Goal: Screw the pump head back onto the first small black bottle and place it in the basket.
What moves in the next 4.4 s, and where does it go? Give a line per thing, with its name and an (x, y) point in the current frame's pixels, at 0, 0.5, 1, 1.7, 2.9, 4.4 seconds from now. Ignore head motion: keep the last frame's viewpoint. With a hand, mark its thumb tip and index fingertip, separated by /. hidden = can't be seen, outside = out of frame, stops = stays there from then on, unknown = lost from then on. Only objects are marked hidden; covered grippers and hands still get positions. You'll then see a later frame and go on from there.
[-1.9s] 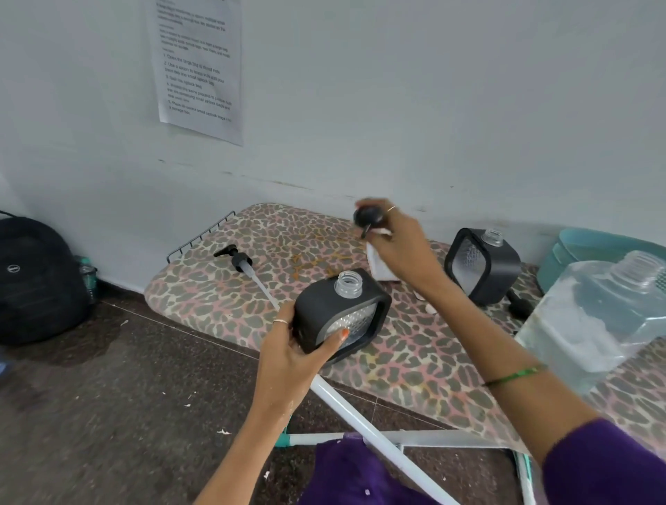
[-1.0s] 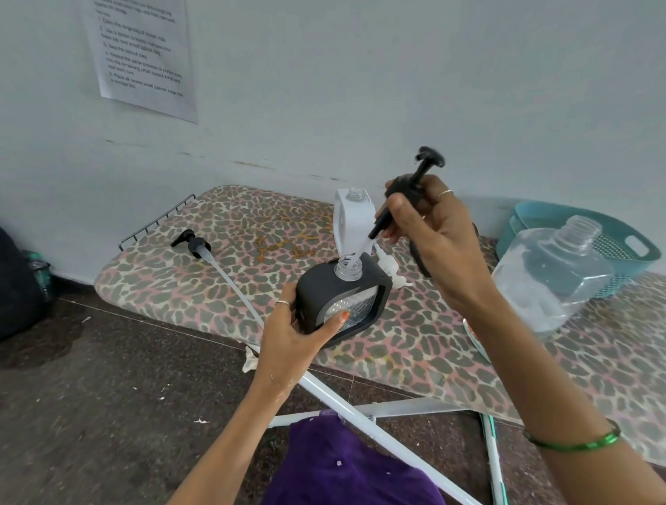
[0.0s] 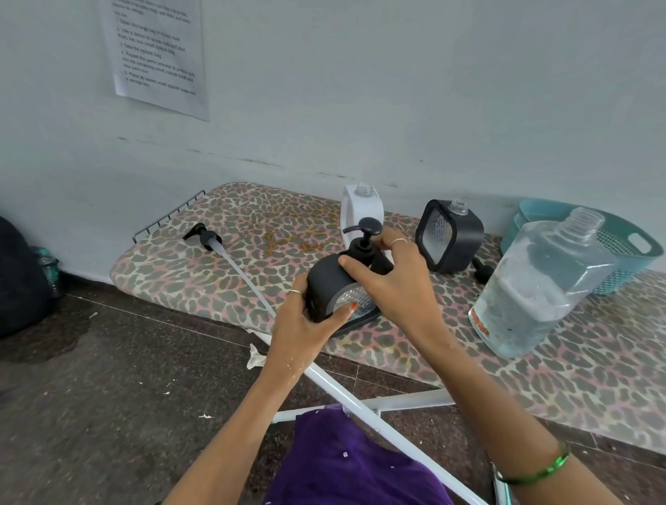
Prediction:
right hand: (341, 256)/(359, 249) (359, 262)/(356, 240) (359, 261)/(350, 236) (342, 264)/(365, 245) (347, 261)/(353, 239) (350, 266)/(352, 233)

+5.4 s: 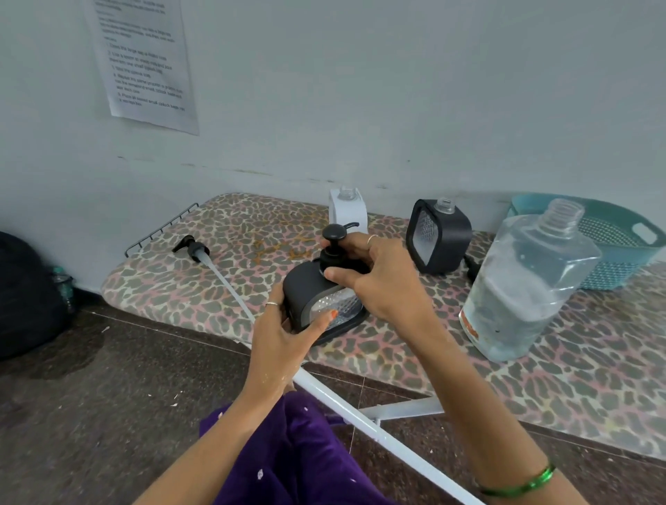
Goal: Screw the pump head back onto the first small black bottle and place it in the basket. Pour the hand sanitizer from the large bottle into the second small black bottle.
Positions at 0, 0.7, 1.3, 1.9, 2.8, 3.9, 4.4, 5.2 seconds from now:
small black square bottle: (326, 300) (331, 296) (343, 280) (537, 88) (612, 223) (609, 229) stops
black pump head with short tube: (334, 253) (334, 255) (351, 242) (619, 2) (626, 190) (626, 205) stops
left hand: (335, 313)/(312, 278) (335, 314)/(314, 278) (332, 293)/(321, 261) (366, 302)/(333, 287) (371, 318)/(347, 284) (374, 315)/(346, 284) (386, 307)/(350, 278) (466, 239)/(439, 211)
right hand: (324, 269)/(322, 238) (339, 294)/(333, 236) (352, 284)/(354, 246) (549, 83)/(580, 75) (608, 205)/(639, 224) (626, 230)/(579, 251) (486, 298)/(541, 264) (496, 296)/(544, 273)

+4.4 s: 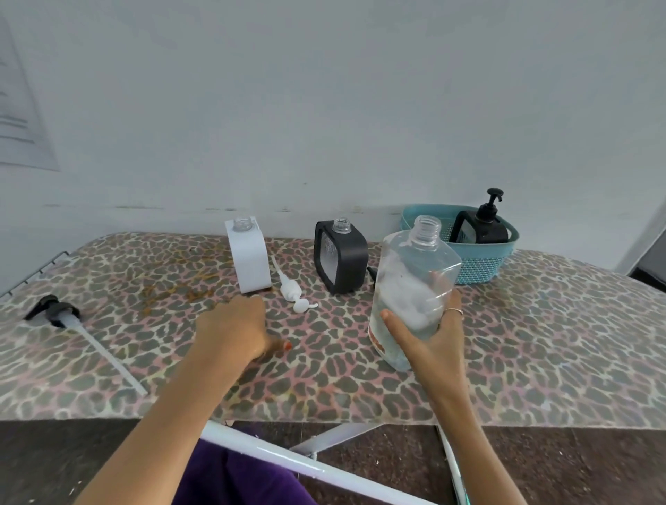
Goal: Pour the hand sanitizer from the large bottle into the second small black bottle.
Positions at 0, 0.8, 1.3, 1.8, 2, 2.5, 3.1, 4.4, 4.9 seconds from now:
small black square bottle: (340, 256) (342, 245) (254, 323) (260, 329) (261, 329) (260, 329) (256, 331) stops
large clear sanitizer bottle: (413, 296) (416, 294) (401, 291) (370, 283) (360, 278) (344, 275) (341, 273) (337, 270) (343, 268)
left hand: (294, 338)/(256, 314) (363, 256)/(336, 232) (256, 337)/(241, 296) (268, 353)/(244, 311) (268, 353)/(245, 325) (268, 352)/(244, 320) (270, 355)/(242, 315) (268, 361)/(243, 317) (270, 363)/(242, 316)
right hand: (381, 314)/(422, 275) (388, 312)/(427, 281) (365, 304)/(410, 273) (355, 315)/(382, 259) (361, 316)/(373, 251) (357, 304)/(355, 243) (359, 295)/(352, 236) (362, 287)/(343, 231) (365, 285)/(348, 229)

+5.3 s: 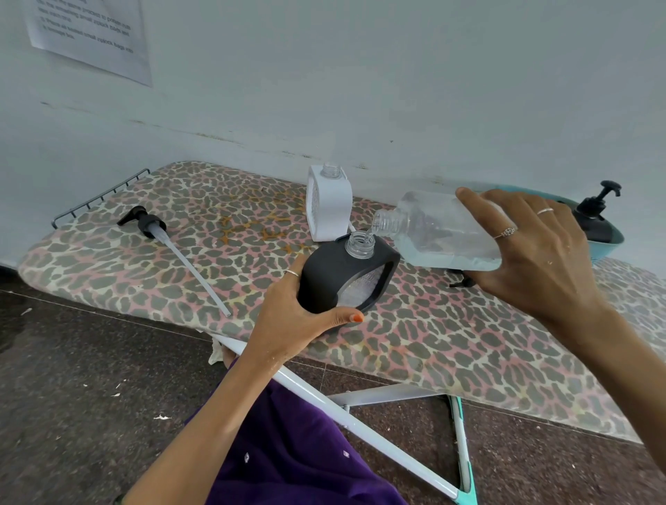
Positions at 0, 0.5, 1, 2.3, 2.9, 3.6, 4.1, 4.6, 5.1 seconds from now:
large clear sanitizer bottle: (445, 230) (447, 228) (449, 225) (453, 222) (454, 220) stops
left hand: (370, 316)/(338, 261) (371, 314)/(339, 255) (367, 311)/(337, 255) (366, 313)/(342, 258) (359, 308)/(335, 256) stops
right hand: (468, 251)/(469, 189) (472, 247)/(470, 186) (472, 242)/(474, 183) (468, 235)/(478, 179) (472, 236)/(478, 176) stops

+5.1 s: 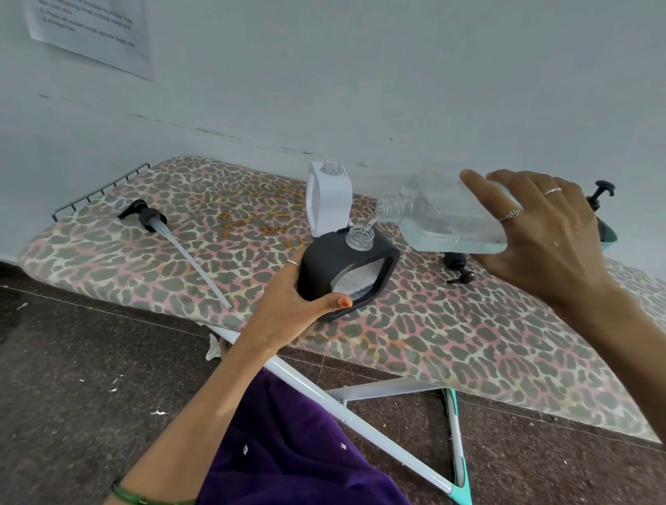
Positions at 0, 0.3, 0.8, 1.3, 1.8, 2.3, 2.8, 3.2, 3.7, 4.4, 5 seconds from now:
right hand: (472, 232)/(475, 170) (474, 229)/(476, 172) (474, 232)/(476, 173) (470, 228)/(473, 171) (472, 228)/(472, 173) (471, 231)/(472, 173) (470, 231)/(474, 171) (472, 228)/(474, 169) (479, 224)/(475, 169) (484, 218)/(481, 161) (485, 215)/(477, 166)

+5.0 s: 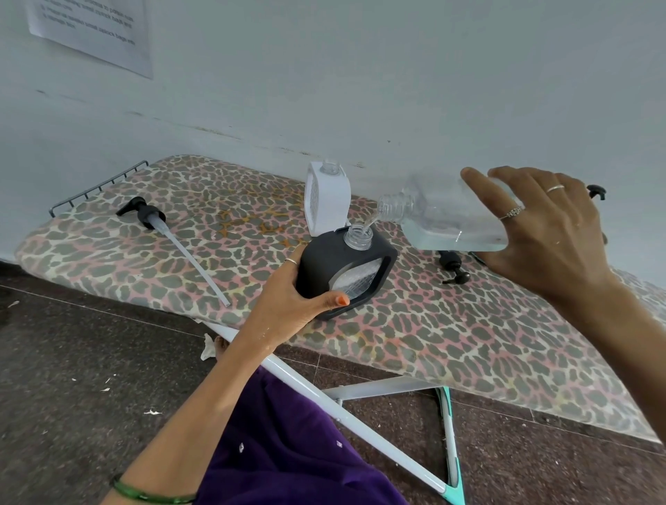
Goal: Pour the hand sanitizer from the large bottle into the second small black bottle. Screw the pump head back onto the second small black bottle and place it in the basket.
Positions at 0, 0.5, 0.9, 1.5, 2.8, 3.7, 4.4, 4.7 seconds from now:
black pump head with short tube: (451, 261) (451, 261) (451, 261) (451, 261) (451, 261) (444, 248) (482, 194) (478, 189)
large clear sanitizer bottle: (452, 210) (452, 210) (450, 214) (441, 222) (569, 287) (601, 271) stops
right hand: (481, 216)/(474, 168) (476, 217)/(477, 165) (477, 223)/(472, 172) (468, 239)/(464, 184) (524, 285)/(582, 272) (446, 266)/(436, 253) (469, 207)/(498, 171) (471, 197)/(490, 158)

